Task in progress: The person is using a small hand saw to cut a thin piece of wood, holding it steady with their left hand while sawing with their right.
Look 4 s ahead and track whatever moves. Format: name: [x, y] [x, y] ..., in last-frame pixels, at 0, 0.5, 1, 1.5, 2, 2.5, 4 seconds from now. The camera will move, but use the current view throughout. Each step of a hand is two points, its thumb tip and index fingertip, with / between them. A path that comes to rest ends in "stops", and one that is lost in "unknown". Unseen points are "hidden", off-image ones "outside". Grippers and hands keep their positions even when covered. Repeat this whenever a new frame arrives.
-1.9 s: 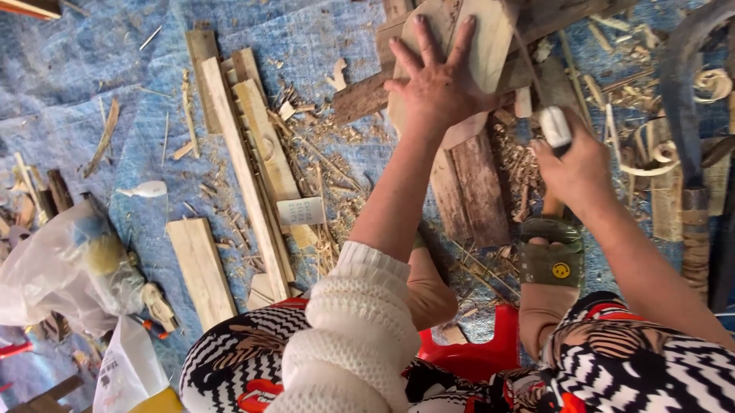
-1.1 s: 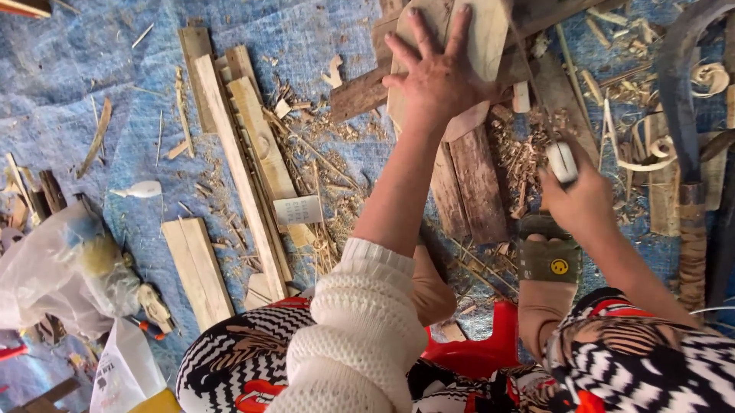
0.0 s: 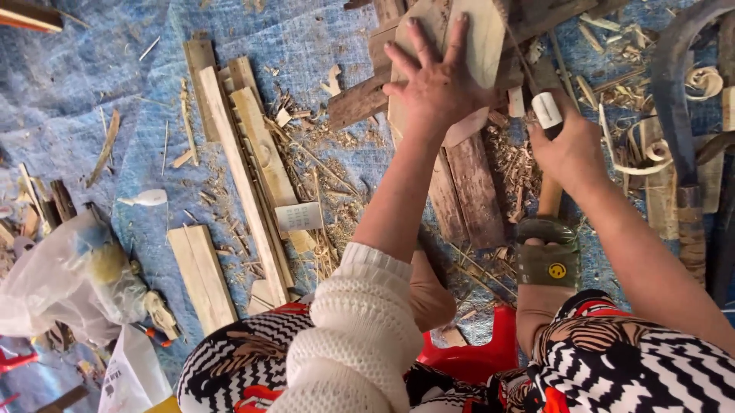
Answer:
small hand saw with white and black handle: [536, 87] [545, 111] [563, 153] [561, 155] [545, 110] [543, 81] [612, 70]
pale octagonal wood piece: [450, 62] [448, 61] [448, 62] [447, 62] [453, 57] [453, 56] [372, 69]
left hand: [501, 94]/[459, 15] [504, 98]/[464, 14] [508, 91]/[462, 9] [501, 101]/[464, 14] [512, 86]/[461, 8] [506, 88]/[464, 6] [426, 131]/[428, 9]
right hand: [532, 124]/[548, 91] [537, 153]/[553, 119] [558, 194]/[572, 164] [555, 199]/[566, 172] [534, 151]/[557, 108] [535, 118]/[553, 86] [612, 151]/[645, 89]

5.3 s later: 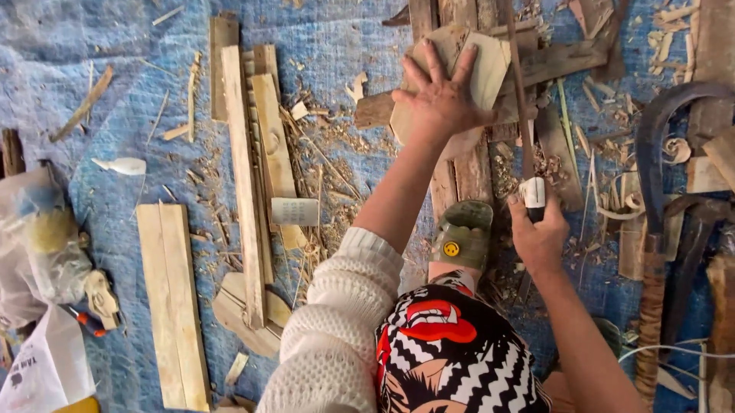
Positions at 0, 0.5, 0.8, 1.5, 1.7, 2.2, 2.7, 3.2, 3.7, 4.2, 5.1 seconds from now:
small hand saw with white and black handle: [528, 155] [530, 174] [534, 179] [528, 140] [528, 139] [521, 123] [525, 150] [532, 161] [538, 184] [535, 165] [524, 117]
left hand: [504, 117]/[470, 45] [498, 120]/[466, 46] [499, 122]/[467, 47] [500, 123]/[470, 47] [501, 117]/[467, 46] [501, 121]/[469, 47] [500, 117]/[468, 45] [496, 120]/[470, 46] [499, 116]/[469, 45] [493, 127]/[472, 48] [499, 124]/[476, 47]
right hand: [514, 200]/[539, 182] [518, 224]/[547, 202] [521, 230]/[542, 212] [512, 182]/[528, 179] [512, 183]/[528, 187] [508, 162]/[534, 146] [508, 189]/[520, 192] [518, 206]/[533, 197] [525, 227]/[542, 217] [520, 209]/[534, 211] [506, 158]/[524, 154]

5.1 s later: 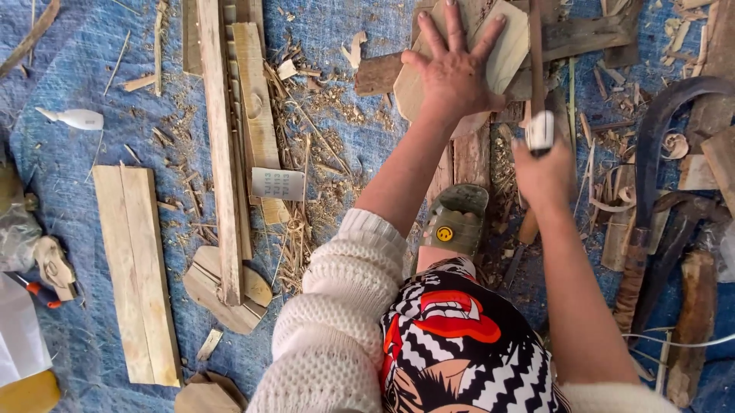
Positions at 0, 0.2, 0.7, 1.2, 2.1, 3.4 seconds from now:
small hand saw with white and black handle: [537, 101] [539, 127] [528, 144] [543, 123] [541, 142] [537, 162]
left hand: [511, 106]/[498, 16] [511, 104]/[496, 15] [517, 84]/[490, 3] [512, 98]/[497, 11] [512, 97]/[498, 12] [507, 104]/[500, 17]
right hand: [514, 143]/[532, 141] [516, 172]/[534, 167] [508, 189]/[528, 175] [523, 172]/[536, 169] [522, 192]/[534, 197] [517, 204]/[534, 190]

